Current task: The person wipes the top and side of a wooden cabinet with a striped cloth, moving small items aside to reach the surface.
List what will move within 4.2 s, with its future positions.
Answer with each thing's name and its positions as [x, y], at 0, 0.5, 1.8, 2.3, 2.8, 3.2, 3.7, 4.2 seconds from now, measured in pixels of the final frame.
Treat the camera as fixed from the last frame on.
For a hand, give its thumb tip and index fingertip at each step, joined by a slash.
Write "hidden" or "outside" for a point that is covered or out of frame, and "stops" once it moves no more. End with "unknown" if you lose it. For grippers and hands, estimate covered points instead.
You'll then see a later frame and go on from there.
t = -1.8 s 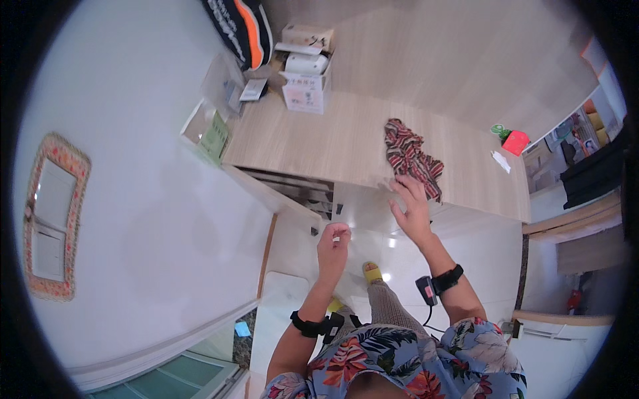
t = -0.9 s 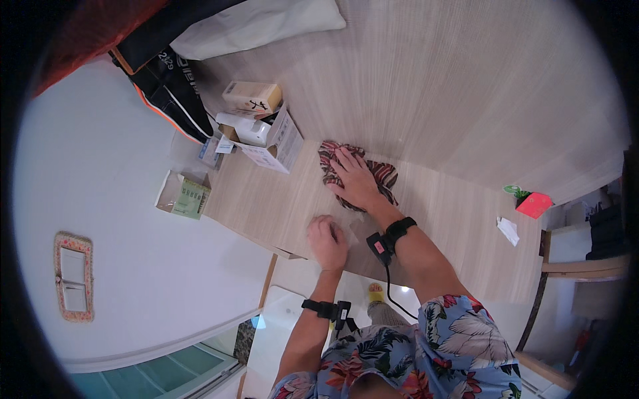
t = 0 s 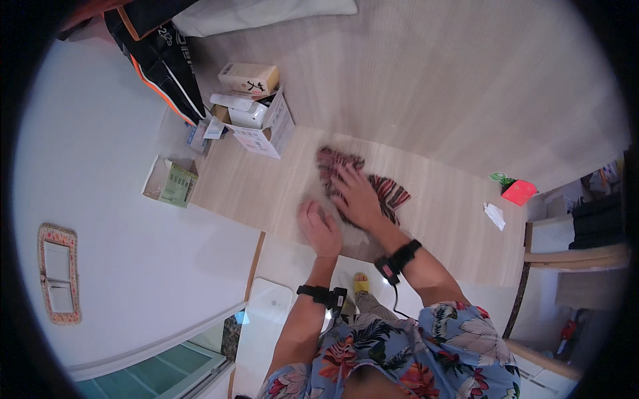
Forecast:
red striped cloth: [359, 186] [376, 183] [273, 214] [250, 205] [362, 244] [399, 226] [413, 183] [449, 237]
left hand: [326, 213]/[317, 202] [330, 216]/[319, 205] [268, 209]/[254, 194] [237, 200]/[228, 187] [369, 244]/[353, 222] [403, 221]/[387, 201] [402, 175]/[385, 161] [445, 233]/[432, 217]
right hand: [337, 198]/[337, 177] [351, 191]/[353, 166] [265, 230]/[250, 209] [241, 222]/[226, 203] [360, 262]/[349, 237] [391, 244]/[383, 218] [398, 192]/[387, 173] [438, 249]/[430, 228]

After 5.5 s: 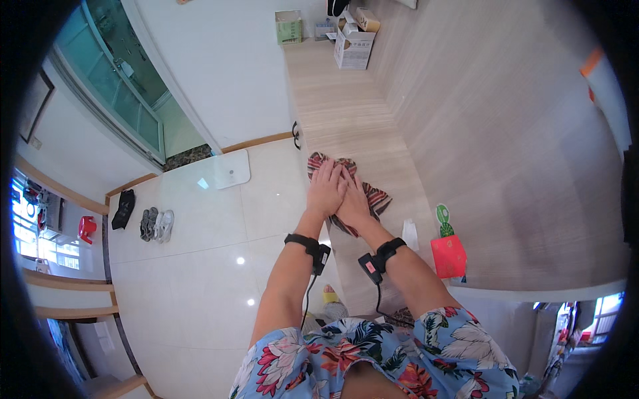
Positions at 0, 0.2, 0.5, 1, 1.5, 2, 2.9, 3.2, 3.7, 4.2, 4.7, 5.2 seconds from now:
red striped cloth: [349, 192] [355, 230] [368, 295] [382, 328] [392, 309] [429, 321] [429, 321] [429, 321] [395, 300] [394, 311] [387, 307] outside
red card sleeve: [448, 256] [448, 256] [448, 256] [448, 256] [448, 256] [448, 256] [412, 262] [401, 279] [362, 306] [367, 308] [356, 301] [344, 316]
white folded paper: [410, 235] [410, 235] [410, 235] [410, 235] [410, 235] [385, 254] [411, 277] [384, 279] [351, 310] [355, 312] [349, 298] [331, 302]
left hand: [345, 182]/[338, 166] [350, 207]/[345, 188] [364, 255]/[358, 234] [368, 281]/[361, 263] [366, 260]/[356, 242] [383, 256]/[382, 251] [414, 272]/[408, 261] [390, 278]/[388, 265] [356, 302]/[352, 290] [358, 304]/[355, 293] [353, 298]/[349, 287] [336, 295]/[326, 294]
right hand: [328, 197]/[328, 174] [333, 223]/[335, 197] [346, 266]/[349, 243] [351, 295]/[350, 272] [370, 273]/[366, 251] [390, 259]/[391, 256] [406, 268]/[403, 259] [392, 285]/[394, 267] [347, 285]/[347, 260] [366, 289]/[365, 275] [366, 289]/[365, 272] [346, 325]/[342, 322]

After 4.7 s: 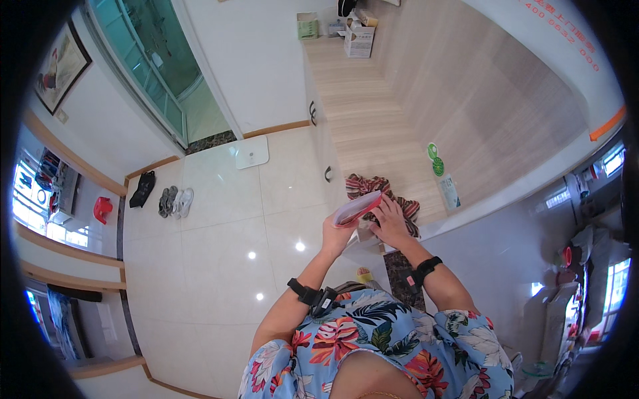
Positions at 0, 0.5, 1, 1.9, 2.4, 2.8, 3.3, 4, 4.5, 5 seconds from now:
red striped cloth: [384, 201] [376, 217] stops
red card sleeve: [359, 211] [347, 213] [337, 217] [333, 231] [331, 247] [334, 257] [339, 265] [352, 278] [354, 270] [353, 247]
white folded paper: [352, 207] [337, 212] [331, 216] [318, 223] [311, 235] [313, 244] [317, 253] [346, 262] [322, 249] [336, 236]
orange card: hidden hidden hidden [342, 208] [339, 220] [343, 231] [344, 241] [354, 246] [355, 251] hidden
left hand: [358, 220]/[354, 211] [342, 219]/[334, 217] [336, 226]/[332, 221] [337, 244]/[334, 225] [335, 255]/[333, 231] [336, 266]/[333, 241] [335, 273]/[334, 252] [344, 289]/[346, 271] [346, 281]/[348, 268] [338, 248]/[336, 238]
right hand: [370, 225]/[369, 207] [350, 228]/[346, 220] [351, 214]/[351, 208] [362, 187]/[357, 190] [362, 195]/[357, 198] [355, 200]/[351, 204] [342, 213]/[337, 212] [340, 226]/[334, 224] [341, 242]/[334, 236] [376, 259]/[371, 253]

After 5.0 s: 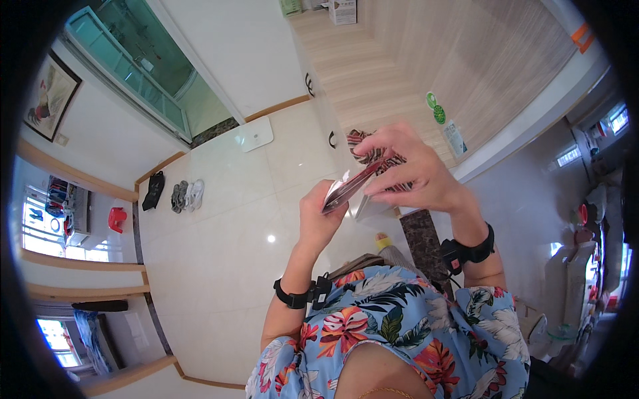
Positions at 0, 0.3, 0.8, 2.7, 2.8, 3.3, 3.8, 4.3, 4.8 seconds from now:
red striped cloth: [381, 158] [381, 158] [381, 158] [407, 103] [405, 93] [408, 95] [436, 171] [424, 139] [411, 91]
red card sleeve: [353, 187] [358, 188] [356, 182] [364, 143] [368, 146] [358, 146] [360, 135] [360, 141] [377, 166]
white folded paper: [338, 185] [343, 183] [336, 183] [355, 142] [360, 152] [352, 146] [355, 132] [354, 141] [371, 166]
left hand: [344, 201]/[341, 191] [349, 195]/[345, 185] [344, 196]/[342, 185] [368, 156]/[359, 152] [372, 162]/[360, 157] [365, 162]/[356, 162] [364, 147]/[357, 146] [365, 154]/[357, 152] [382, 181]/[372, 178]
right hand: [381, 199]/[374, 191] [379, 198]/[372, 191] [384, 182]/[384, 174] [389, 103]/[400, 84] [386, 92]/[399, 73] [391, 92]/[403, 76] [425, 178]/[436, 156] [410, 142]/[422, 121] [395, 88]/[406, 72]

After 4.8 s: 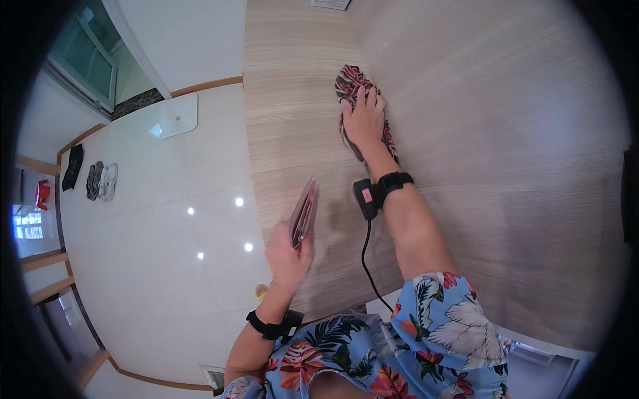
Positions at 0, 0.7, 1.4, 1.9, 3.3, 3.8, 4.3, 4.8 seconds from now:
red striped cloth: [363, 113] [382, 199] [345, 201] [305, 207] [318, 153] [332, 187] [352, 173] [349, 153]
red card sleeve: [304, 212] [274, 172] [267, 204] [255, 204] [269, 201] [279, 181] [289, 181] [252, 198]
white folded paper: [297, 211] [258, 160] [251, 191] [237, 190] [257, 184] [271, 162] [281, 161] [235, 184]
left hand: [308, 232]/[296, 226] [283, 187]/[280, 182] [273, 219]/[274, 216] [261, 218]/[261, 213] [277, 217]/[272, 211] [284, 197]/[282, 192] [293, 197]/[291, 196] [260, 213]/[259, 213]
right hand: [344, 104]/[364, 87] [366, 202]/[383, 181] [335, 215]/[343, 192] [291, 224]/[297, 200] [285, 160]/[287, 134] [294, 194]/[296, 168] [342, 180]/[347, 159] [326, 146]/[335, 125]

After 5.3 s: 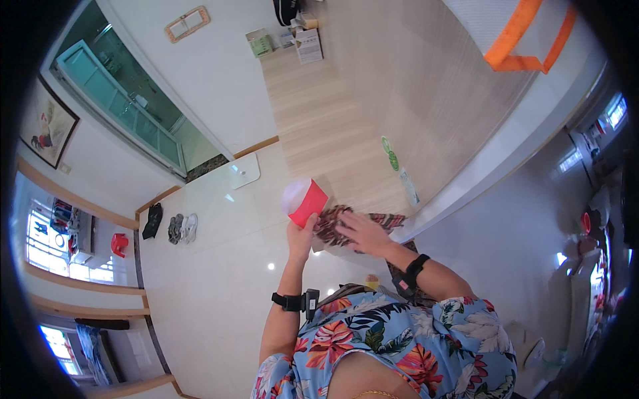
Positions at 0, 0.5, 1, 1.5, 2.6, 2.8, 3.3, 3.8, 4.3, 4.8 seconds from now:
red striped cloth: [354, 226] [381, 221] [382, 251] [373, 256] [378, 258] [379, 257] [377, 259] stops
red card sleeve: [309, 203] [335, 207] [365, 204] [366, 205] [377, 208] [379, 207] [373, 208] [358, 208] [369, 207] [370, 207]
white folded paper: [295, 194] [327, 193] [365, 195] [359, 200] [365, 189] [369, 194] [372, 203] [363, 189] [369, 183] [373, 187]
left hand: [313, 214]/[315, 215] [339, 216]/[338, 220] [353, 212]/[355, 208] [354, 202]/[352, 192] [365, 192]/[362, 195] [371, 199]/[366, 197] [367, 207]/[367, 201] [362, 202]/[356, 199] [374, 184]/[364, 181] [369, 193]/[363, 190]
right hand: [348, 247]/[338, 227] [390, 238]/[390, 223] [400, 259]/[400, 251] [387, 265]/[389, 255] [388, 264]/[393, 256] [389, 264]/[394, 255] [387, 265]/[391, 256] [387, 266]/[391, 258] [384, 266]/[388, 257] [383, 265]/[385, 257]

